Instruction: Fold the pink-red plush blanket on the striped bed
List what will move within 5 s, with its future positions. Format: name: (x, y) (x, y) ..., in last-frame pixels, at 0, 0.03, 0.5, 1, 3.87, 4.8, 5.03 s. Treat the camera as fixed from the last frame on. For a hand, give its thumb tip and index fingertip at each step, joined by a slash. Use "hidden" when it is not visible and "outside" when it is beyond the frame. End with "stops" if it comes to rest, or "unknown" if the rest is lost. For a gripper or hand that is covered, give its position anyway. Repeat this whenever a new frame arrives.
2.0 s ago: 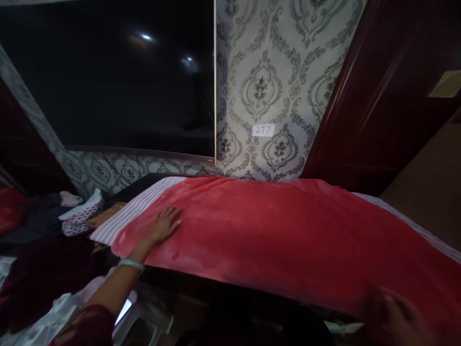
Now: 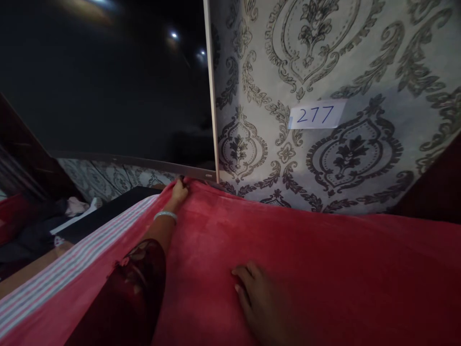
pink-red plush blanket: (295, 284) (296, 283) (293, 282) (288, 281) (366, 269) (347, 275) (357, 278)
left hand: (186, 186)/(184, 176) (187, 188)/(184, 177) (186, 193)/(184, 191) unknown
right hand: (241, 285)/(229, 275) (241, 285)/(229, 275) (241, 287)/(231, 276) (241, 286)/(231, 277) (411, 292)/(398, 279) unknown

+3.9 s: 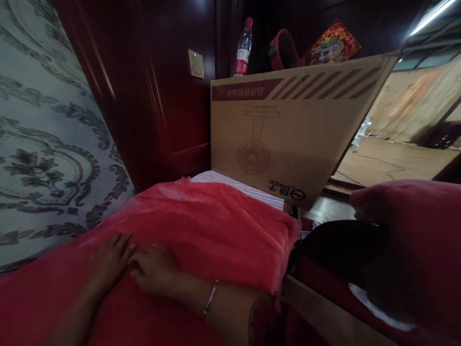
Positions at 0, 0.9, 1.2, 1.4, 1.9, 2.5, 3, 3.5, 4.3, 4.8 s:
pink-red plush blanket: (122, 274) (118, 292) (122, 287) (123, 285) (129, 288) (123, 294) (115, 293) (113, 299) (119, 299) (123, 293)
left hand: (130, 246)/(131, 235) (141, 245)/(138, 232) (141, 244)/(139, 231) (142, 242)/(138, 229) (141, 239)/(138, 228) (147, 246)/(141, 231) (146, 250)/(141, 233) (146, 250)/(141, 234) (147, 251)/(140, 235) (148, 254)/(141, 237)
right hand: (128, 274)/(129, 266) (241, 197)/(246, 194) (251, 203)/(254, 204) (261, 197)/(265, 195) unknown

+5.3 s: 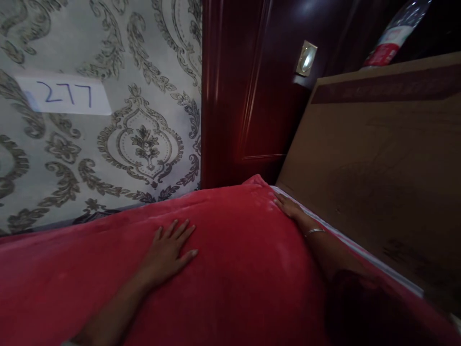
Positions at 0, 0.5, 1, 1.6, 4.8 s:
pink-red plush blanket: (166, 274) (163, 274) (164, 273) (159, 273) outside
left hand: (195, 250)/(194, 227) (196, 248)/(195, 226) (195, 245)/(195, 224) (193, 240)/(194, 223) unknown
right hand: (272, 200)/(271, 193) (296, 207)/(297, 209) (319, 222)/(323, 228) (356, 250)/(362, 256) unknown

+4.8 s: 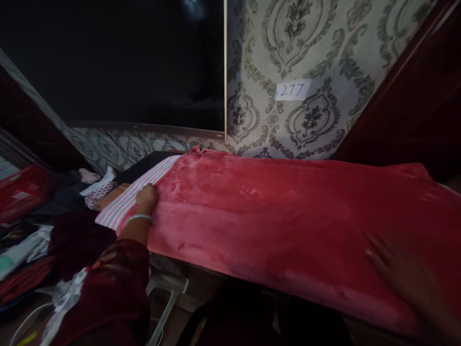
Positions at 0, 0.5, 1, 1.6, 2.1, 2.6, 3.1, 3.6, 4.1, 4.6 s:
pink-red plush blanket: (288, 213) (281, 214) (282, 218) (276, 213) (274, 207) (272, 209) (272, 216) (285, 217) (266, 207) (271, 208)
left hand: (155, 189)/(152, 190) (209, 198)/(210, 186) (208, 200)/(204, 187) (228, 201)/(223, 187) (192, 190)/(190, 182) (168, 187)/(162, 181) (231, 196)/(230, 185) (258, 205)/(256, 192) (248, 197)/(245, 186) (194, 174)/(191, 169)

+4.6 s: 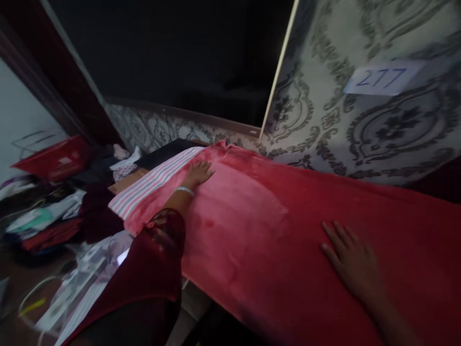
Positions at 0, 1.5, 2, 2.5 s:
pink-red plush blanket: (306, 235) (302, 224) (297, 231) (298, 218)
left hand: (215, 171)/(212, 163) (214, 150)/(207, 143) (275, 181)/(269, 170) (271, 179)/(269, 170)
right hand: (325, 244)/(324, 226) (316, 241)/(318, 221) (316, 230)/(318, 214) (313, 196)/(309, 185)

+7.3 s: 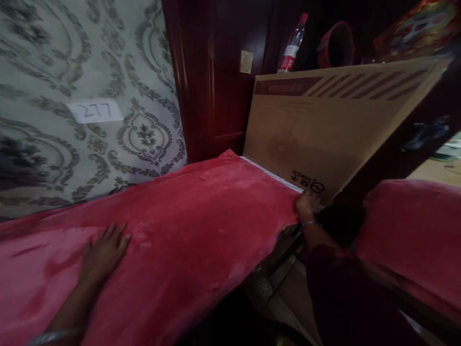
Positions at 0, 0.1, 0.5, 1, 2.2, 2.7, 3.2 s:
pink-red plush blanket: (140, 245) (140, 248) (138, 266) (131, 266) (141, 256) (151, 262) (149, 264)
left hand: (121, 241)/(122, 231) (121, 240)/(121, 230) (136, 270)/(135, 249) (135, 277)/(135, 256) (134, 278)/(135, 258) (130, 296)/(135, 273) outside

